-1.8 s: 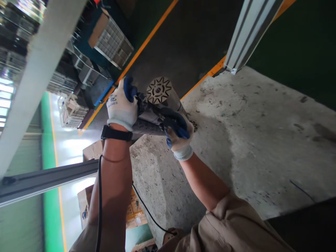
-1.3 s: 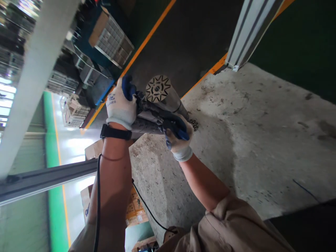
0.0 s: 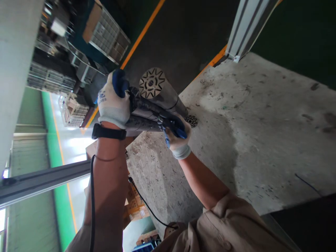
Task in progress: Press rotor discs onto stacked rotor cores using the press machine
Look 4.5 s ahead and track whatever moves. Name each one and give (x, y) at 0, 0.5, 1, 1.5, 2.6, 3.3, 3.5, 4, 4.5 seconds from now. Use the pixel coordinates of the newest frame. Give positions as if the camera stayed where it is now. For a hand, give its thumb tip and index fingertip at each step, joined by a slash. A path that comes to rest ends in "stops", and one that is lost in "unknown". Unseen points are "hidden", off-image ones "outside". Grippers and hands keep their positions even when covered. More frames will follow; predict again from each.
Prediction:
blue marker pen: (175, 128) (177, 125) (179, 128) (181, 127) (183, 128) (183, 126) stops
left hand: (129, 84)/(125, 72) (129, 84)/(124, 72) (122, 89)/(124, 71) (122, 89)/(124, 71) (123, 86)/(125, 70) (121, 89)/(125, 71) (122, 89)/(125, 70) (123, 88)/(124, 71) (124, 86)/(125, 72)
right hand: (164, 127)/(166, 120) (169, 123)/(172, 117) (170, 126)/(172, 119) (173, 124)/(175, 119) (174, 125)/(176, 121) (175, 123)/(176, 120) (175, 126)/(176, 122) (178, 124)/(178, 120) (177, 123)/(180, 119)

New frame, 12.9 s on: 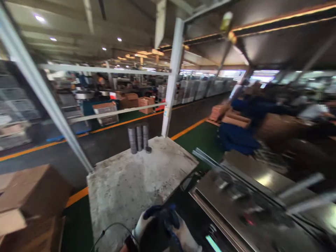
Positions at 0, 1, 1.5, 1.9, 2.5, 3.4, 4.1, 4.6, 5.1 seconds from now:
cylindrical metal rotor core: hidden (277, 219) (277, 219) (292, 232) outside outside outside stops
left hand: (156, 216)/(159, 208) (164, 205)/(163, 191) (222, 221)/(215, 203) (300, 249)/(270, 215) outside/(311, 246) outside outside (254, 226)/(251, 214) (211, 193)/(208, 182)
right hand: (164, 225)/(165, 216) outside (294, 248)/(309, 239) (285, 231)/(294, 220) outside (330, 244)/outside outside outside outside

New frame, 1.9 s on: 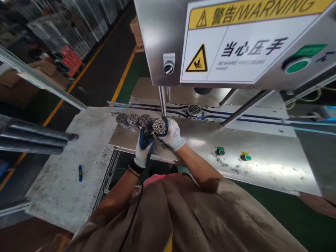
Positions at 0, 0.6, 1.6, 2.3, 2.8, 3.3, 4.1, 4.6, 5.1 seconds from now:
cylindrical metal rotor core: (160, 127) (187, 129) (192, 105) (190, 108) (190, 108) (190, 108) (157, 152) (117, 204) outside
left hand: (152, 140)/(144, 128) (170, 137)/(168, 127) (162, 147)/(164, 139) (164, 147)/(165, 139) (141, 142)/(141, 134) (119, 140)/(117, 132) (137, 149)/(132, 142) (115, 211)/(109, 185) outside
right hand: (156, 130)/(160, 117) (181, 134)/(186, 119) (184, 113)/(199, 102) (208, 154)/(218, 149) (190, 146)/(194, 143) (189, 145)/(194, 142) unknown

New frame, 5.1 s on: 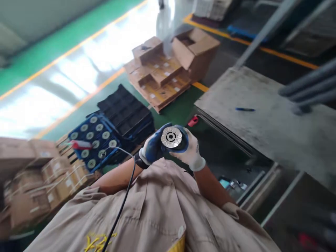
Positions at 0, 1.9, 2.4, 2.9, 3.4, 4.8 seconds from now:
cylindrical metal rotor core: (171, 138) (116, 129) hidden hidden hidden hidden
left hand: (162, 127)/(172, 123) (151, 141)/(150, 136) (193, 142)/(195, 137) (245, 177)/(256, 172) outside (283, 251)/outside

